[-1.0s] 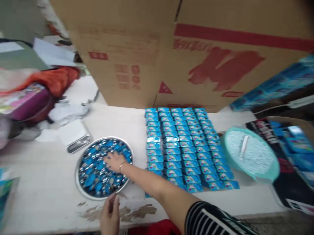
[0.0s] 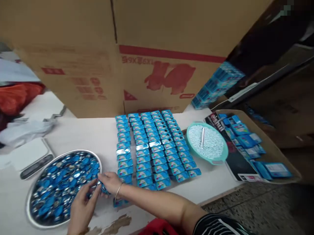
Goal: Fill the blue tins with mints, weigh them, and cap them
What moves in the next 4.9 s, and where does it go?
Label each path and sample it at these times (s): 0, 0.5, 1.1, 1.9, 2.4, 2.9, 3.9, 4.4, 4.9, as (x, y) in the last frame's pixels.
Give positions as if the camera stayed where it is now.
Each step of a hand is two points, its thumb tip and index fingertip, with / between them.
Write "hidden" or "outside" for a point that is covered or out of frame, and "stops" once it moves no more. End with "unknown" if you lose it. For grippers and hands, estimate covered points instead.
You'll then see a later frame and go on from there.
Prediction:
handful of blue metal caps: (134, 172) (184, 163) (196, 146) (190, 141) (189, 139) (188, 138) (185, 132) (183, 130) (183, 130)
left hand: (102, 186)/(99, 179) (185, 158)/(179, 154) (173, 134)/(174, 134) (186, 139)/(187, 138) (172, 131)/(170, 131) (180, 132)/(177, 132) (170, 127)/(166, 128) (180, 127)/(179, 129) (168, 124)/(165, 124)

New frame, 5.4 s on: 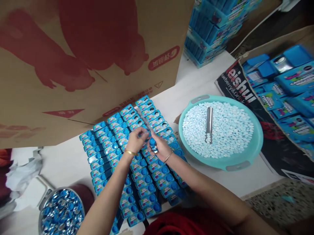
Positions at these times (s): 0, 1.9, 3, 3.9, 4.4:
handful of blue metal caps: (154, 146) (148, 137) (148, 134) (145, 127) (151, 126)
left hand: (147, 132)/(146, 134) (135, 118)/(131, 120) (140, 116)/(138, 116) unknown
right hand: (151, 130)/(149, 138) (146, 121)/(143, 130) (147, 116)/(141, 119) (145, 118)/(141, 120) (150, 113)/(147, 115)

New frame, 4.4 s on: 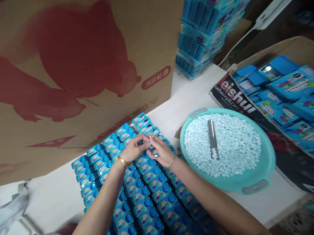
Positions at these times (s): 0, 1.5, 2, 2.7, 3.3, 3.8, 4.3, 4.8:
handful of blue metal caps: (153, 150) (163, 147) (163, 142) (165, 155) (166, 164) (170, 153) hidden hidden
left hand: (153, 143)/(149, 143) (145, 117)/(140, 119) (150, 123)/(148, 125) (161, 139)/(161, 135) (150, 129)/(148, 137) unknown
right hand: (150, 136)/(147, 137) (162, 131)/(160, 137) (163, 130)/(161, 132) (168, 141)/(162, 136) (167, 151)/(162, 159) (172, 147)/(165, 148) (166, 143)/(164, 135) (168, 158)/(164, 154)

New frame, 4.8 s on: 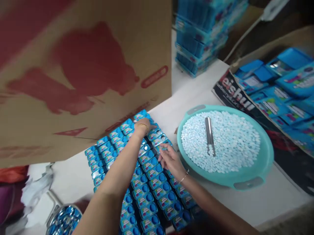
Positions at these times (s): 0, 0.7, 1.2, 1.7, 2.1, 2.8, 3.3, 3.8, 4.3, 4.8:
handful of blue metal caps: hidden hidden outside outside outside (187, 170) (181, 160) (189, 165) (185, 172) (190, 175)
left hand: (157, 127)/(149, 127) outside unknown
right hand: (160, 149)/(159, 146) outside outside outside outside (180, 163)/(175, 160) (174, 159)/(173, 147) (187, 153)/(180, 158) (183, 153)/(178, 163) (187, 164)/(180, 164)

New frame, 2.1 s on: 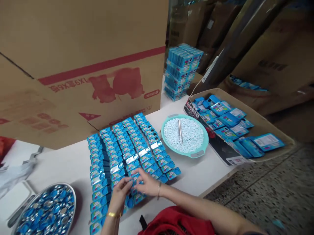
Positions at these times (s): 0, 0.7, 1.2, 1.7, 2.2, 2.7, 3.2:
handful of blue metal caps: (137, 182) (166, 141) (163, 137) (167, 136) (165, 140) (167, 141) (164, 143)
right hand: (133, 186)/(133, 177) (162, 135)/(160, 137) (159, 135)/(159, 132) (167, 129)/(163, 135) (164, 130)/(161, 138) (166, 134)/(162, 139) (166, 134)/(163, 140)

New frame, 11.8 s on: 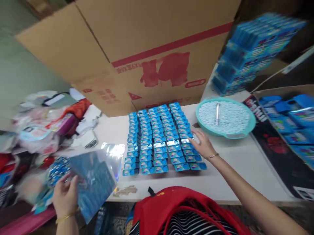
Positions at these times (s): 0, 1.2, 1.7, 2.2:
holographic sheet with white strips: hidden (148, 161) (181, 153) (187, 143)
right hand: (189, 139)/(190, 131) (157, 139)/(158, 141) (182, 132)/(183, 134) (198, 125)/(196, 123)

